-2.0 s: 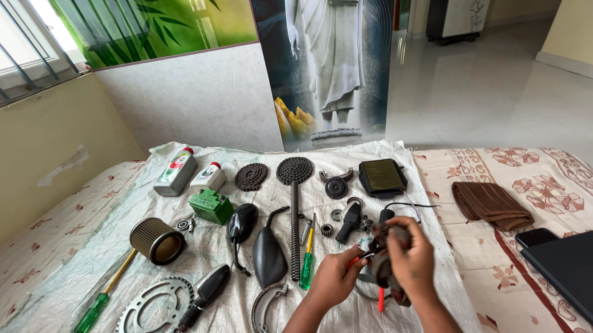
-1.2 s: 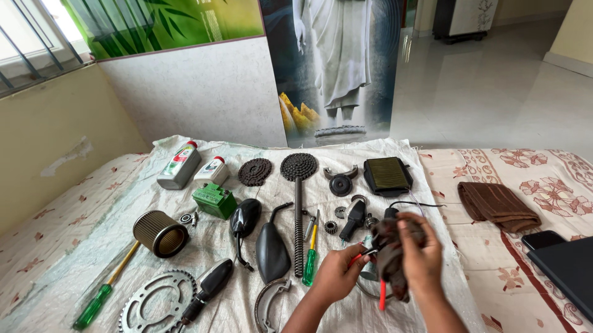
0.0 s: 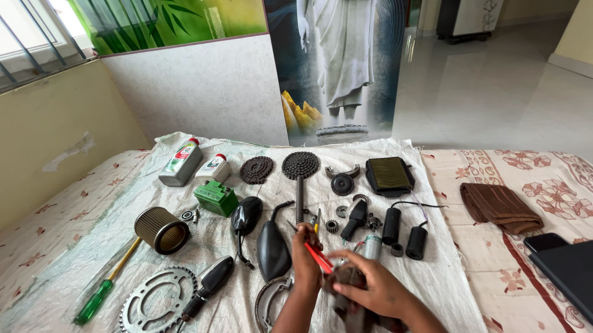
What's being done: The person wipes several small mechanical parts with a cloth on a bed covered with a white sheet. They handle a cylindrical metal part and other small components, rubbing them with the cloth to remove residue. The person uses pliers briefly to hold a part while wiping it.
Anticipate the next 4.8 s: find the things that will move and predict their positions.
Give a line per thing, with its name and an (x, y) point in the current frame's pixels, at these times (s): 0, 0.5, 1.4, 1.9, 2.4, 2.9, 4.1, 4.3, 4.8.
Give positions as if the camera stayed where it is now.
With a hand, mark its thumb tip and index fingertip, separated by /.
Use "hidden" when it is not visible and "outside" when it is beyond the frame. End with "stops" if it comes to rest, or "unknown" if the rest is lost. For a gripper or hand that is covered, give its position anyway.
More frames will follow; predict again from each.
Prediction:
red-handled pliers: (312, 248) (331, 257) (318, 259) (318, 246) (336, 241) (350, 251) (358, 256) (363, 244) (341, 244)
brown patterned wiping cloth: (352, 294) (351, 268) (342, 270) (366, 275) (394, 270) (412, 244) (385, 251) (391, 248) (371, 252)
long metal coil spring: (299, 217) (299, 217) (299, 217) (299, 217) (299, 217) (299, 217) (296, 244) (294, 246) (272, 247)
left hand: (300, 227)/(313, 224) (330, 237)/(353, 215) (314, 236)/(332, 220) (302, 226)/(316, 221) (324, 226)/(341, 255) (338, 236)/(337, 258) (308, 270)/(300, 254) (310, 259)/(300, 253) (331, 230)/(339, 239)
right hand: (336, 289)/(327, 259) (346, 257)/(351, 228) (343, 257)/(335, 247) (354, 269)/(350, 249) (393, 243)/(386, 232) (427, 221)/(414, 218) (388, 246)/(388, 224) (393, 242)/(393, 226) (371, 255)/(366, 245)

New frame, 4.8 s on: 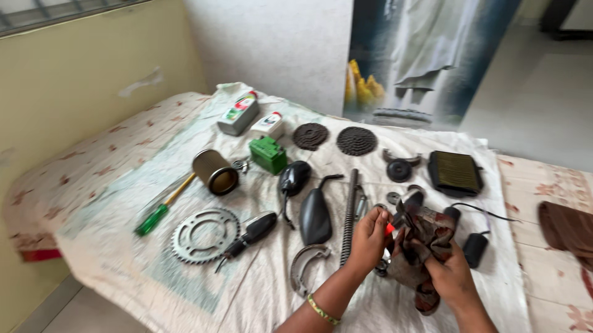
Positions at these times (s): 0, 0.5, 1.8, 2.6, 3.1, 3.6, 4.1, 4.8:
red-handled pliers: (390, 229) (369, 207) (385, 228) (359, 214) (395, 241) (355, 218) (388, 239) (368, 217)
brown patterned wiping cloth: (420, 246) (469, 242) (431, 245) (468, 252) (428, 252) (458, 256) (421, 252) (381, 260)
left hand: (385, 212)/(392, 224) (348, 198)/(363, 208) (379, 225)/(413, 213) (352, 216)/(378, 196) (393, 247)/(420, 210) (349, 220)/(369, 212) (386, 245)/(401, 232) (353, 209)/(365, 210)
right hand: (419, 249)/(416, 238) (470, 242)/(465, 228) (449, 240)/(444, 230) (472, 230)/(468, 224) (408, 250)/(410, 245) (470, 241)/(449, 234) (421, 248)/(426, 240) (375, 271)/(382, 236)

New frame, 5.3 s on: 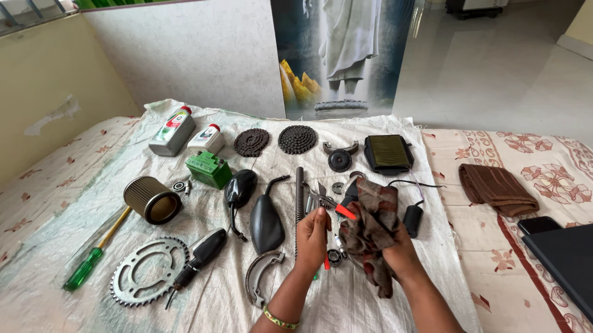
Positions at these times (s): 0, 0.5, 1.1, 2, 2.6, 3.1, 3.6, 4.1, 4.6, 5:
red-handled pliers: (335, 210) (292, 201) (279, 209) (252, 210) (379, 275) (434, 299) stops
brown patterned wiping cloth: (371, 227) (401, 212) (338, 250) (383, 233) (449, 215) (425, 215) (403, 213) (373, 206) (396, 227) (388, 231)
left hand: (320, 210)/(328, 229) (292, 201)/(301, 195) (279, 206)/(286, 211) (297, 201)/(305, 199) (390, 273)/(384, 270) (362, 247)/(358, 220) (374, 239)/(364, 220) (354, 229)/(362, 221) (351, 223)/(374, 230) (362, 231)/(373, 224)
right hand: (371, 224)/(369, 210) (399, 209)/(394, 196) (340, 250)/(333, 227) (393, 226)/(389, 207) (469, 205)/(464, 199) (440, 206)/(435, 196) (398, 214)/(411, 192) (376, 226)/(377, 199) (405, 213)/(386, 211) (392, 214)/(380, 213)

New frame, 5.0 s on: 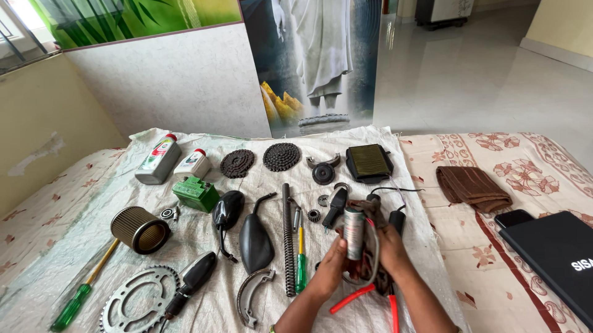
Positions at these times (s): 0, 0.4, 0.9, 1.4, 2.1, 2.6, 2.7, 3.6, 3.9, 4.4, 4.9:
brown patterned wiping cloth: (370, 239) (364, 236) (345, 266) (368, 240) (382, 252) (386, 235) (393, 238) (335, 223) (368, 211) (356, 215) (373, 225)
silver cylindrical capacitor with wire: (353, 234) (341, 228) (309, 225) (350, 249) (360, 252) (337, 237) (341, 240) (355, 243) (359, 243) (359, 252) (359, 262)
left hand: (342, 241)/(354, 234) (336, 239)/(342, 242) (299, 229)/(323, 227) (348, 255)/(350, 244) (347, 254)/(356, 250) (322, 232)/(335, 232) (328, 236)/(335, 233) (323, 234)/(323, 222) (356, 259)/(356, 241) (349, 254)/(350, 237) (353, 252)/(360, 241)
right hand: (371, 222)/(361, 221) (351, 244)/(351, 221) (342, 259)/(332, 236) (366, 226)/(361, 219) (378, 224)/(368, 226) (384, 218)/(374, 215) (382, 219)/(371, 215) (338, 238)/(338, 214) (370, 217)/(368, 205) (355, 225)/(357, 210) (357, 222)/(375, 230)

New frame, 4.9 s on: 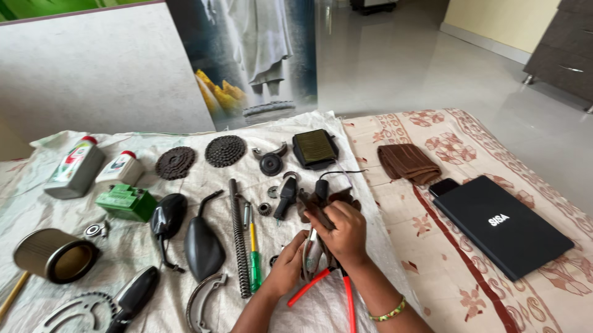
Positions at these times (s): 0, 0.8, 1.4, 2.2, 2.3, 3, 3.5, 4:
brown patterned wiping cloth: (324, 213) (301, 242) (317, 220) (314, 215) (307, 217) (319, 237) (292, 225) (303, 228)
silver cylindrical capacitor with wire: (314, 250) (284, 221) (304, 220) (324, 231) (324, 233) (309, 223) (264, 227) (277, 227)
left hand: (307, 241)/(314, 229) (277, 225)/(275, 211) (304, 247)/(292, 211) (310, 244)/(312, 214) (307, 243)/(311, 220) (273, 231)/(258, 218) (277, 227)/(272, 214) (292, 233)/(278, 217)
right hand: (308, 212)/(326, 217) (300, 222)/(295, 211) (302, 221)/(299, 203) (337, 204)/(322, 215) (339, 201)/(320, 212) (302, 224)/(308, 217) (292, 242)/(286, 221) (302, 227)/(300, 214)

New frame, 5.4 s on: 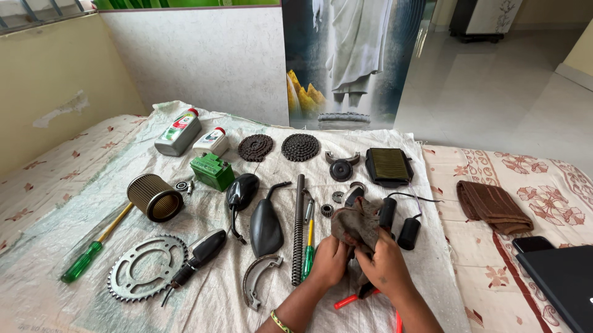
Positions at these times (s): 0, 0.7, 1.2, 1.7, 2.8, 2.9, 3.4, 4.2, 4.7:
brown patterned wiping cloth: (358, 229) (367, 251) (382, 238) (359, 247) (382, 262) (363, 290) (366, 249) (410, 240) (382, 239)
silver cylindrical capacitor with wire: hidden (334, 237) (333, 235) (332, 228) (313, 225) (330, 230) (340, 230) (341, 245) (352, 255)
left hand: (347, 235)/(350, 238) (333, 222)/(336, 219) (326, 219)/(337, 223) (337, 224)/(333, 214) (297, 209)/(316, 204) (328, 218)/(332, 212) (340, 228)/(343, 222) (342, 223)/(347, 219) (350, 233)/(360, 232)
right hand: (358, 246)/(359, 230) (362, 237)/(357, 232) (390, 226)/(376, 224) (353, 240)/(352, 223) (389, 236)/(372, 241) (361, 264)/(357, 264) (365, 240)/(371, 222) (400, 241)/(394, 223) (393, 237)/(398, 212)

